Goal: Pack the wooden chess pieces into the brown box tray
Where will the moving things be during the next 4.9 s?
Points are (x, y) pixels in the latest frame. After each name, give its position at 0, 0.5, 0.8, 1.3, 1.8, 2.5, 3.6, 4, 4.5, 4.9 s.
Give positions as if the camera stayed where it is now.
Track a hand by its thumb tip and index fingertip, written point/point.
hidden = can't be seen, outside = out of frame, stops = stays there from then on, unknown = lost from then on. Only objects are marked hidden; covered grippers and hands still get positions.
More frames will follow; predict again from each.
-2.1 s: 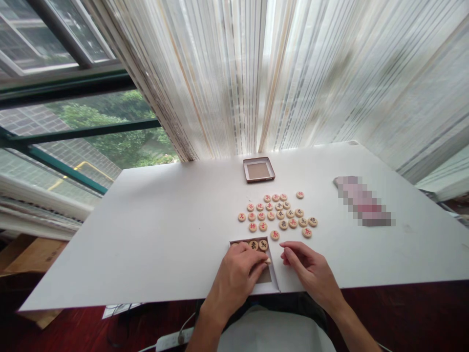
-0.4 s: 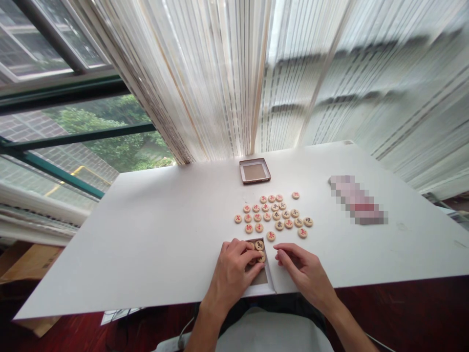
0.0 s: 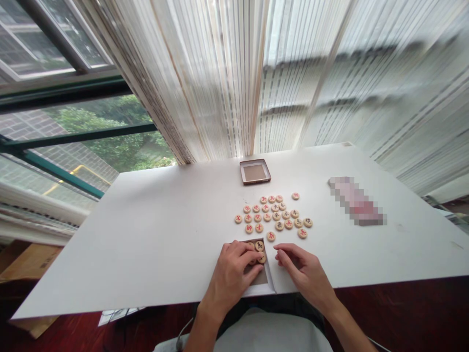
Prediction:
round wooden chess piece with black character: (279, 226) (279, 226) (279, 226) (280, 231) (286, 248) (287, 245) (284, 243) stops
left hand: (260, 265)/(264, 258) (245, 257)/(247, 254) (221, 245)/(223, 242) stops
right hand: (280, 252)/(275, 248) (285, 249)/(275, 241) (285, 242)/(275, 226) (285, 248)/(277, 230) (291, 257)/(286, 243) (285, 252)/(283, 238) (285, 248)/(281, 236) stops

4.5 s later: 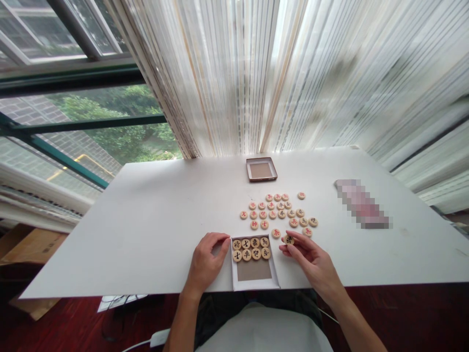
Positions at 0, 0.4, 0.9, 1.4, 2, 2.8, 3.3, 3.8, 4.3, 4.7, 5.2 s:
round wooden chess piece with black character: (289, 240) (288, 240) (288, 242) (282, 249) (270, 254) (246, 263) (244, 264) (240, 266) (238, 273) (238, 270) (237, 268)
right hand: (290, 245)/(286, 232) (290, 245)/(286, 234) (287, 248)/(285, 237) (280, 253)/(281, 247) (266, 256)/(266, 253) (249, 265)/(248, 266) (246, 265)/(247, 261) (241, 271)/(237, 263) (239, 273)/(236, 273) (239, 268)/(242, 274) (242, 269)/(245, 277)

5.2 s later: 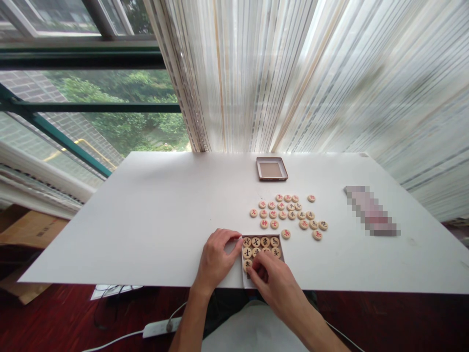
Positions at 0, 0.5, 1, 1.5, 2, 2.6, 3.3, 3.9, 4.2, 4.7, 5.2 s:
round wooden chess piece with black character: (323, 226) (323, 226) (323, 226) (322, 226) (327, 227) (299, 237) (272, 254) (270, 253) (269, 255) (273, 256) (267, 258)
left hand: (241, 241)/(242, 238) (241, 240)/(241, 238) (241, 240)/(242, 237) (241, 240)/(241, 238) (241, 239)/(241, 237) (241, 240)/(242, 237) (268, 259)/(269, 247) (267, 259)/(270, 247) (267, 260)/(269, 248) (250, 264)/(254, 243) (249, 265)/(257, 241)
right hand: (252, 267)/(255, 275) (267, 263)/(267, 269) (332, 232)/(330, 224) (323, 229)/(321, 223) (326, 231)/(326, 222) (301, 243)/(300, 230) (278, 262)/(274, 248) (277, 264)/(269, 250) (275, 263)/(267, 250) (277, 264)/(270, 249) (273, 268)/(262, 257)

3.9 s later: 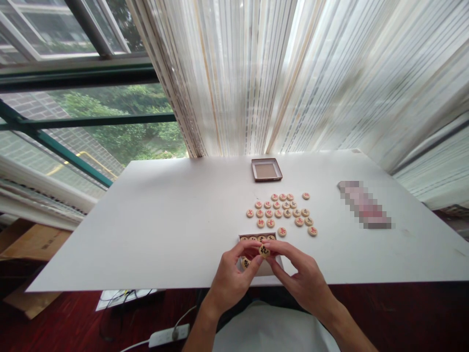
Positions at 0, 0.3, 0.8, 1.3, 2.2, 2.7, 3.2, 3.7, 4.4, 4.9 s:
round wooden chess piece with black character: (265, 250) (264, 252) (269, 253) (263, 256) (266, 254) (260, 254) (258, 260) (257, 264) stops
left hand: (263, 256)/(265, 245) (262, 257)/(264, 245) (247, 263)/(251, 242) (247, 264)/(254, 240) (240, 251)/(245, 238) stops
right hand: (272, 260)/(263, 247) (270, 259)/(262, 247) (273, 261)/(265, 247) (270, 266)/(259, 255) (269, 261)/(260, 253) (266, 259)/(255, 253) (259, 263)/(253, 263) (258, 262)/(258, 267) (262, 268)/(261, 273) (261, 267)/(261, 273)

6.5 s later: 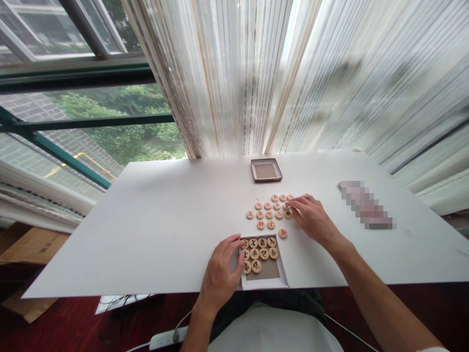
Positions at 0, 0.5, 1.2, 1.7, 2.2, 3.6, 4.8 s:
round wooden chess piece with black character: (286, 206) (286, 207) (286, 207) (288, 205) (290, 227) (287, 251) (290, 247)
right hand: (292, 208)/(285, 205) (288, 206)/(286, 208) (283, 205)/(284, 207) (285, 203)/(286, 203) (290, 230)/(286, 222) (287, 256)/(285, 247) (290, 253)/(286, 243)

